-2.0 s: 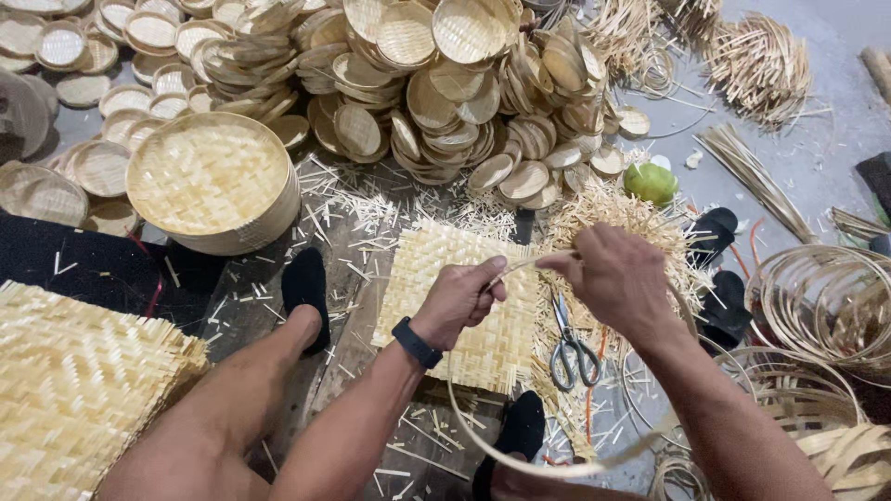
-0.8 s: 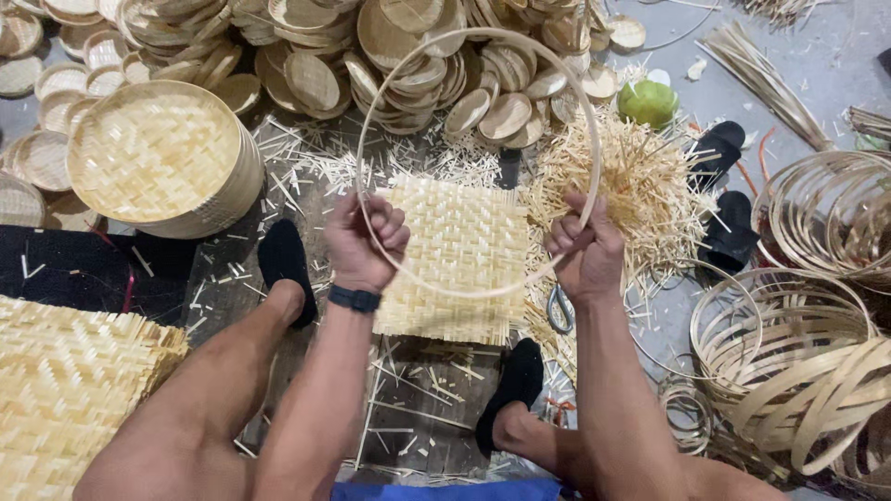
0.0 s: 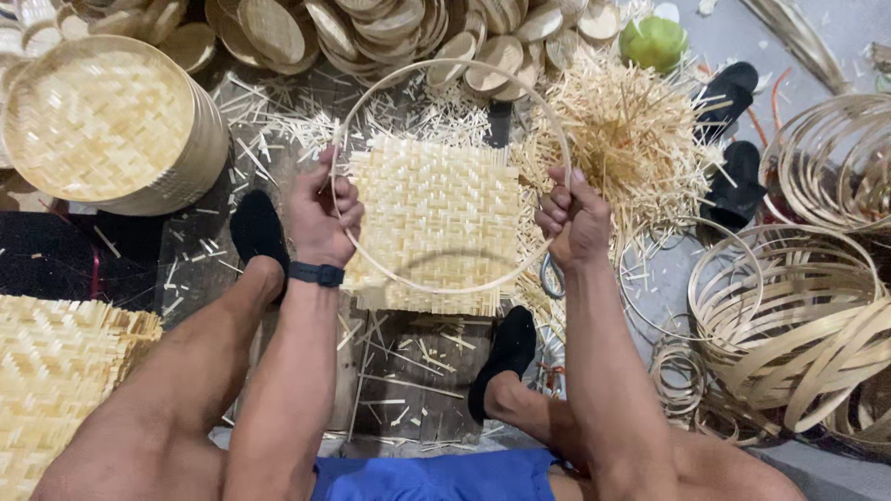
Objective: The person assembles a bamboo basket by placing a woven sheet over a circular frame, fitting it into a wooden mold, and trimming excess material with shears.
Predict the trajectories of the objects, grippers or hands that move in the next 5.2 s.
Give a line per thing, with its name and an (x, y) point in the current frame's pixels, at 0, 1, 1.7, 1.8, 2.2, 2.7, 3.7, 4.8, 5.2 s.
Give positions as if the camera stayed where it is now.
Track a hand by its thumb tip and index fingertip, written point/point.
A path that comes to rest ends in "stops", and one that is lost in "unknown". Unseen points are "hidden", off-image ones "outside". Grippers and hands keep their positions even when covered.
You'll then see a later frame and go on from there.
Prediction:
thin bamboo hoop: (452, 175) (432, 234) (432, 236) (432, 236) (432, 239) (430, 241) (442, 251) (428, 267) (439, 229)
woven bamboo sheet: (434, 227) (434, 227) (434, 227) (434, 227) (434, 227) (434, 227) (441, 240) (429, 264) (439, 226)
left hand: (325, 163)/(339, 145) (356, 235)/(351, 227) (359, 244)/(354, 238) (361, 245)/(355, 239) (361, 246)/(355, 242) (356, 240)/(349, 236) (452, 176)/(439, 191) (370, 193)/(368, 204) (327, 219)/(325, 231)
right hand: (581, 169)/(558, 174) (508, 235)/(509, 213) (504, 232)/(509, 224) (504, 233)/(510, 228) (505, 237)/(510, 235) (498, 237)/(502, 229) (461, 180)/(459, 185) (500, 205)/(505, 224) (601, 209)/(613, 214)

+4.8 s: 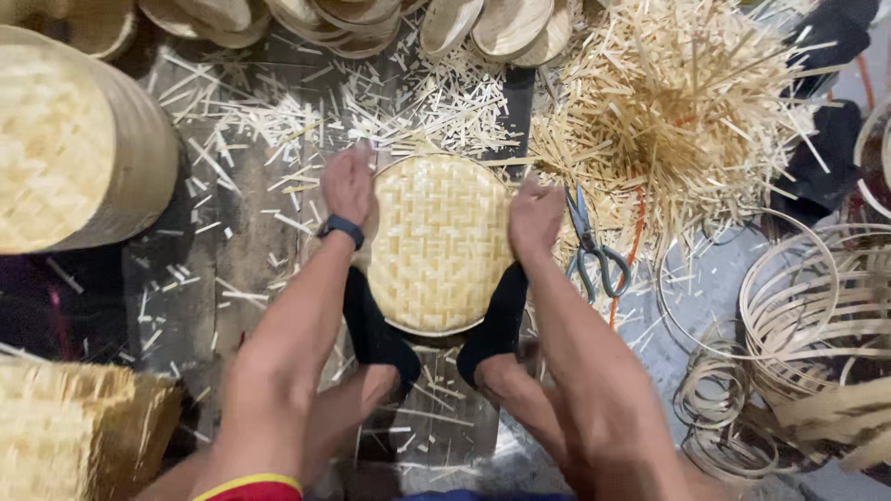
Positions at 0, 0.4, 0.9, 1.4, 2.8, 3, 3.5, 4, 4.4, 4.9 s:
thin bamboo hoop: (439, 246) (450, 199) (423, 224) (468, 234) (441, 227) (443, 228) (444, 240) (456, 240) (451, 243) (441, 248)
woven bamboo sheet: (439, 244) (450, 196) (424, 219) (466, 229) (441, 219) (444, 223) (447, 235) (457, 238) (453, 241) (442, 245)
round wooden mold: hidden hidden hidden (468, 234) (438, 229) (441, 230) (443, 240) (453, 241) (450, 244) (440, 248)
metal shears: (590, 246) (590, 246) (590, 246) (590, 246) (562, 243) (560, 269) (547, 255) (545, 250) (549, 252) (540, 247)
left hand: (362, 155)/(363, 164) (310, 198)/(311, 209) (309, 189)/(336, 196) (354, 172)/(389, 182) (490, 248)/(472, 195) (498, 242)/(478, 196) (485, 267)/(488, 214) (481, 286)/(504, 233) (467, 294)/(499, 253) (506, 276)/(452, 226)
right hand: (528, 173)/(535, 192) (673, 209)/(689, 211) (526, 201)/(506, 216) (588, 229)/(554, 215) (561, 278)/(568, 269) (558, 296)/(570, 289) (552, 278)/(566, 272) (547, 272)/(566, 259) (551, 268)/(570, 265) (543, 265)/(563, 258)

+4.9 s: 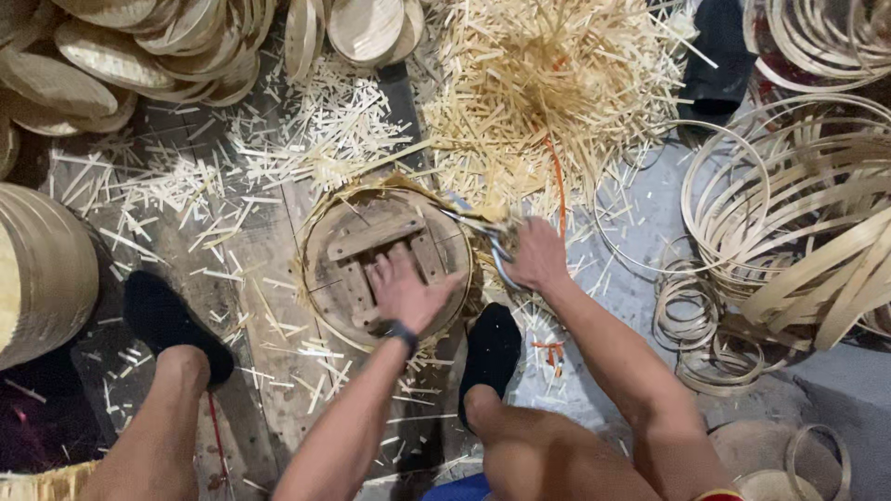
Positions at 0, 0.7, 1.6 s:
left hand: (460, 274)/(394, 242) (447, 317)/(416, 255) (390, 341)/(413, 279)
right hand: (498, 250)/(516, 236) (503, 246)/(515, 232) (493, 232)/(509, 220)

